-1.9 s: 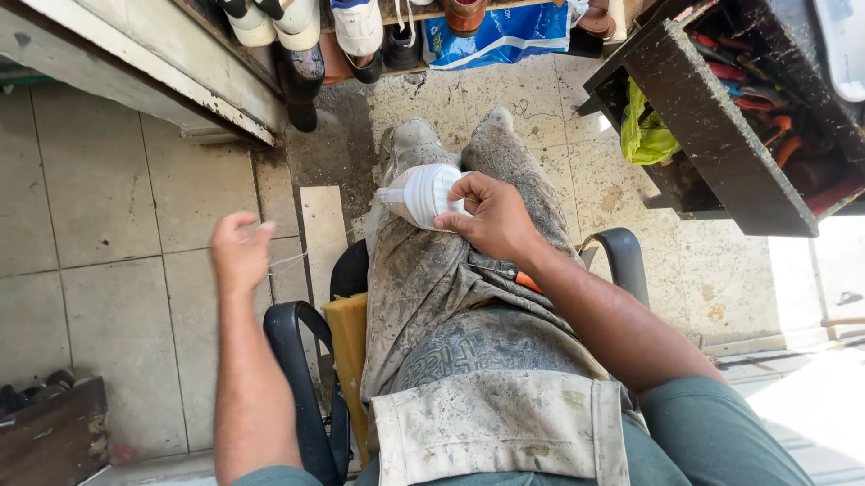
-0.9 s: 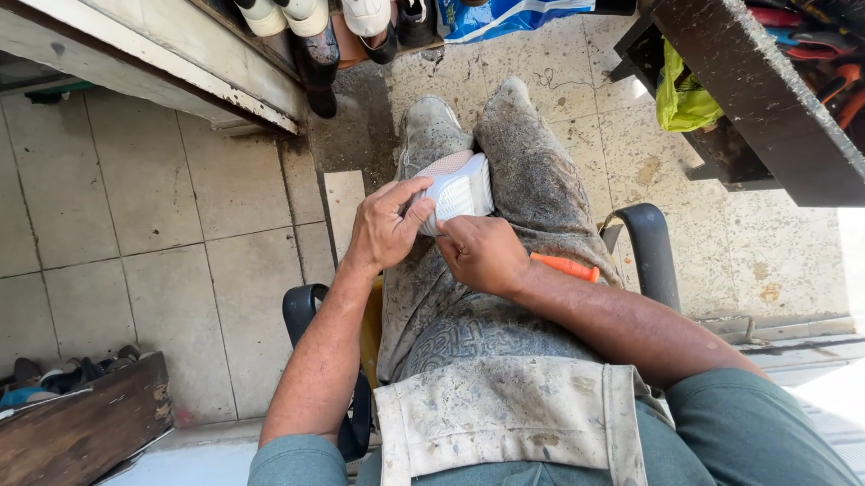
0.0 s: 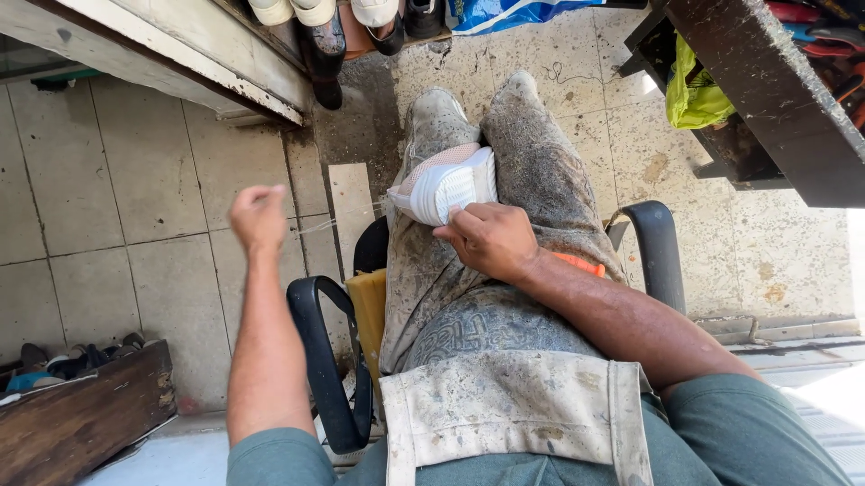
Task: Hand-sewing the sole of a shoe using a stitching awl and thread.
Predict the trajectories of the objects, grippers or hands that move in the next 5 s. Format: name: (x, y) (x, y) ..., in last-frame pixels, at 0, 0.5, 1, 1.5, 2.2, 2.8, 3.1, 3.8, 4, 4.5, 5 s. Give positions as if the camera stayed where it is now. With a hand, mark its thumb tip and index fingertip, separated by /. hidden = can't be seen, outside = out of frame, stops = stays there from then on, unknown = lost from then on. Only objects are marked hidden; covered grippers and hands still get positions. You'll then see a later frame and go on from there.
orange-handled stitching awl: (568, 262) (568, 262) (568, 262) (568, 262) (568, 262) (544, 247) (475, 215) (456, 220) (442, 222) (379, 238) (369, 242)
thin white sewing thread: (331, 220) (294, 255) (286, 263) (285, 266) hidden hidden hidden hidden hidden hidden hidden
left hand: (284, 190)/(275, 191) (171, 281)/(160, 281) (148, 300)/(134, 301) (139, 309)/(126, 312) (445, 208)/(439, 155) (447, 225)/(419, 149) stops
right hand: (437, 227)/(454, 220) (433, 234)/(461, 214) (431, 230)/(453, 201) (429, 230)/(444, 195) (477, 229)/(481, 205) (576, 266)/(567, 258) (510, 238)/(500, 215) (501, 235)/(491, 212) (497, 230)/(485, 207) (481, 219)/(463, 200) (484, 216)/(470, 202)

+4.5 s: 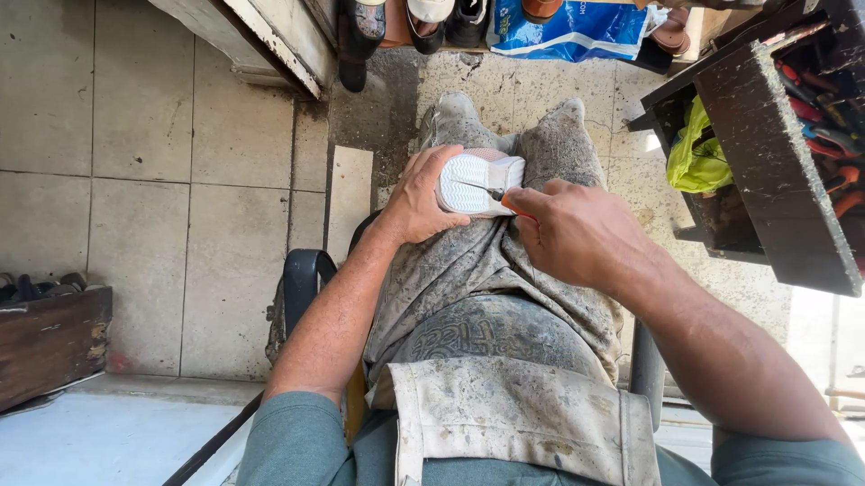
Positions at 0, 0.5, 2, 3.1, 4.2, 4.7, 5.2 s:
white and pale pink sneaker: (478, 184) (478, 184) (478, 185) (496, 195) (479, 201) (498, 187) (526, 181)
orange-handled stitching awl: (506, 197) (493, 199) (475, 199) (598, 227) (547, 212) (561, 198) (600, 184)
left hand: (467, 223)/(459, 146) (466, 223)/(462, 146) (468, 223)/(463, 147) (491, 222)/(459, 134) (465, 226)/(460, 169) (507, 207)/(481, 144) (544, 184)/(495, 135)
right hand: (519, 221)/(502, 200) (525, 218)/(508, 203) (511, 214)/(503, 209) (605, 249)/(585, 220) (545, 245)/(522, 224) (536, 227)/(545, 219) (553, 203)/(565, 191)

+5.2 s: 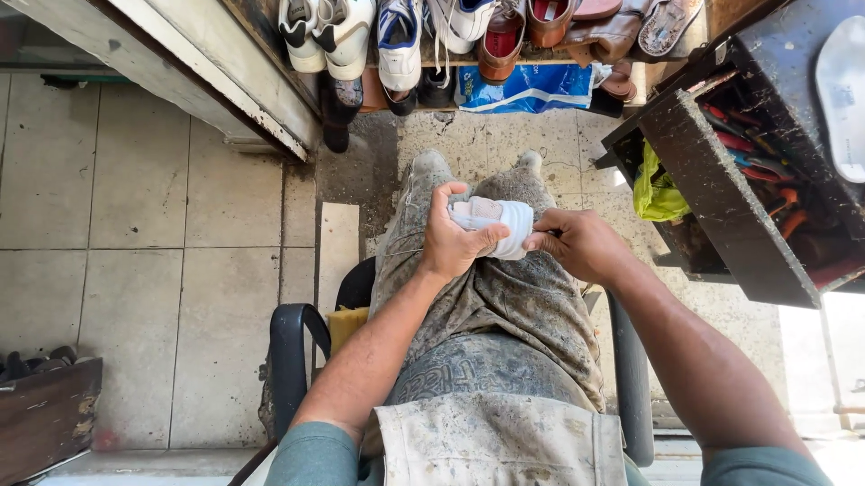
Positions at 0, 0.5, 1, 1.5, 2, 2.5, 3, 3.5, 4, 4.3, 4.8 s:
white and pale pink sneaker: (496, 227) (503, 228) (500, 228) (497, 228) (493, 224) (491, 227) (506, 228) (461, 219) stops
orange-handled stitching awl: (541, 231) (557, 231) (554, 230) (551, 231) (545, 227) (541, 229) (620, 233) (514, 312) (541, 312) stops
thin white sewing thread: hidden (463, 239) (418, 230) (407, 240) (405, 237) (406, 242) (557, 232) (493, 282) (492, 240) (475, 234) (502, 228)
left hand: (510, 229)/(463, 189) (465, 257)/(461, 244) (356, 225)/(365, 230) (509, 252)/(502, 230) (519, 244)/(514, 232) (501, 253)/(465, 234) (516, 252)/(480, 230) (446, 271)/(421, 246) (383, 228)/(376, 212) (417, 230)/(416, 216) (494, 240)/(496, 225)
right hand: (519, 246)/(531, 234) (535, 247)/(546, 230) (535, 243)/(543, 227) (544, 230)/(536, 229) (543, 227)/(535, 233) (527, 239)/(529, 234) (555, 242)/(614, 242) (504, 331)/(505, 300) (500, 241)/(497, 222) (484, 237)/(489, 229) (516, 226)/(526, 217)

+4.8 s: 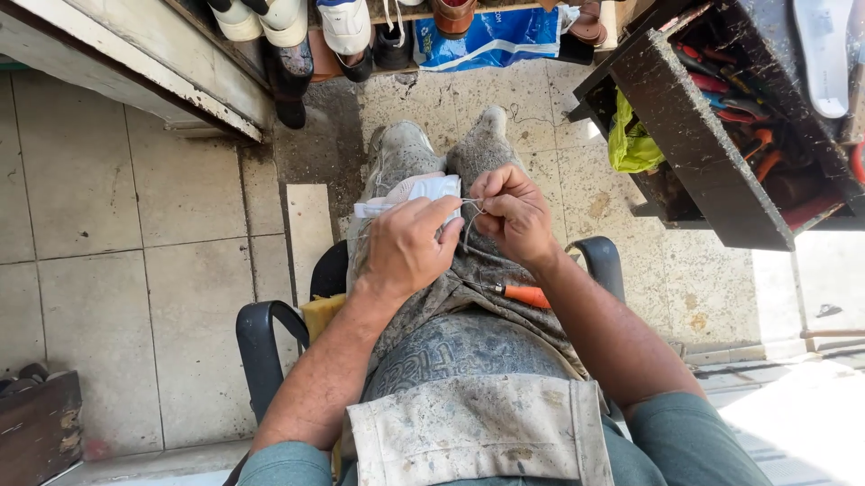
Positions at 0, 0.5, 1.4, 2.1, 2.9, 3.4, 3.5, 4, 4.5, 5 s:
white and pale pink sneaker: (416, 193) (418, 193) (421, 195) (419, 204) (422, 201) (420, 204) (420, 204) (414, 202) (410, 212) (410, 212)
thin white sewing thread: (469, 205) (471, 209) (461, 211) (463, 203) (463, 209) (470, 211) (462, 198) (441, 183) (465, 214) (338, 233)
left hand: (461, 221)/(461, 205) (454, 205)/(453, 214) (454, 220)/(443, 189) (422, 218)/(388, 174) (424, 209)/(397, 174) (414, 216)/(379, 177) (416, 215)/(380, 178) (418, 218)/(382, 183) (315, 183)/(298, 174) (204, 261)/(180, 258)
right hand: (485, 201)/(494, 191) (508, 173)/(509, 168) (481, 190)/(492, 181) (476, 255)/(471, 217) (505, 241)/(494, 241) (479, 226)/(489, 232) (474, 201)/(467, 194) (443, 183)/(448, 179) (480, 237)/(511, 236) (488, 230)/(508, 224)

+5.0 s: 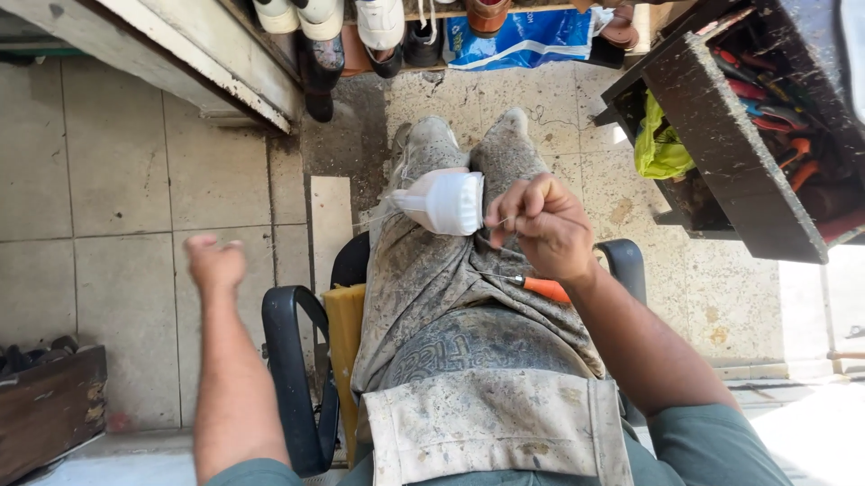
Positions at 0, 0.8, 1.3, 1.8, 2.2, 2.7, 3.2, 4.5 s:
white and pale pink sneaker: (442, 201) (447, 195) (427, 204) (419, 204) (438, 199) (452, 202) (438, 209) (419, 205)
thin white sewing thread: (365, 221) (366, 206) (352, 225) (337, 231) (401, 195) (377, 205) (358, 214) (320, 217)
left hand: (233, 245)/(211, 240) (312, 198)/(336, 224) (279, 196)/(291, 221) (259, 206)/(270, 227) (398, 185)/(390, 177) (446, 199)/(433, 187) (313, 172)/(334, 194) (260, 226)/(267, 235)
right hand: (515, 223)/(536, 217) (450, 229)/(489, 205) (416, 238)/(448, 214) (401, 234)/(424, 207) (437, 233)/(451, 220) (439, 251)/(438, 239) (426, 250)/(445, 269) (412, 236)/(423, 213)

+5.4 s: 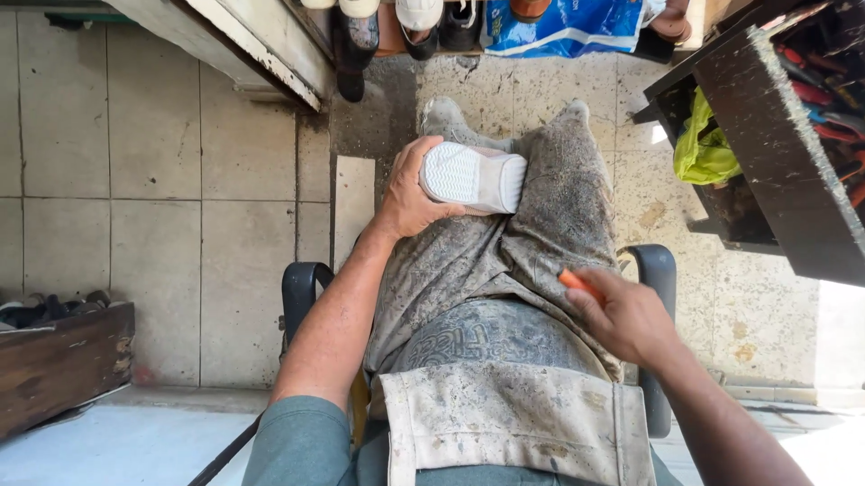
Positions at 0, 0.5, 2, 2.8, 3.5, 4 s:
white and pale pink sneaker: (472, 178) (471, 178) (472, 181) (472, 184) (471, 193) (471, 195)
orange-handled stitching awl: (570, 279) (498, 214) (476, 205) (448, 214) (552, 232) (546, 235)
right hand: (570, 294)/(571, 278) (511, 236)/(507, 210) (508, 221)/(498, 209) (492, 221)/(487, 211) (575, 245)/(561, 225) (560, 251)/(547, 239)

